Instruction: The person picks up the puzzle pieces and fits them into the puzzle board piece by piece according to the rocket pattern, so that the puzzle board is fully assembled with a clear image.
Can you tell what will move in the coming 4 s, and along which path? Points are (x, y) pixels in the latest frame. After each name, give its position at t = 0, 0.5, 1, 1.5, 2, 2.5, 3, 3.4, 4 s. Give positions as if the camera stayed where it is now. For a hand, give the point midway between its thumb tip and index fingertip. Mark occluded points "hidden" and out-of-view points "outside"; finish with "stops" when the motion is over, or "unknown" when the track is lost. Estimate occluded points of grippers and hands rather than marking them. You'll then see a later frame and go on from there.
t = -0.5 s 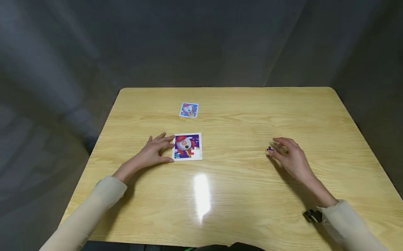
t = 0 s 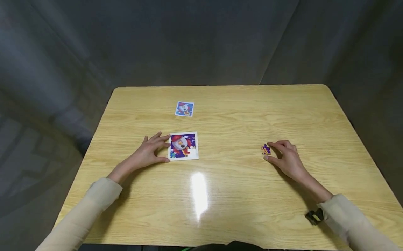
purple and orange puzzle piece: (266, 150) (266, 150) (267, 148) (269, 144) (266, 141) (250, 139) (239, 139) (232, 139) (224, 139)
right hand: (271, 150) (270, 152) (271, 150) (273, 145) (268, 142) (252, 139) (242, 140) (233, 140) (226, 142)

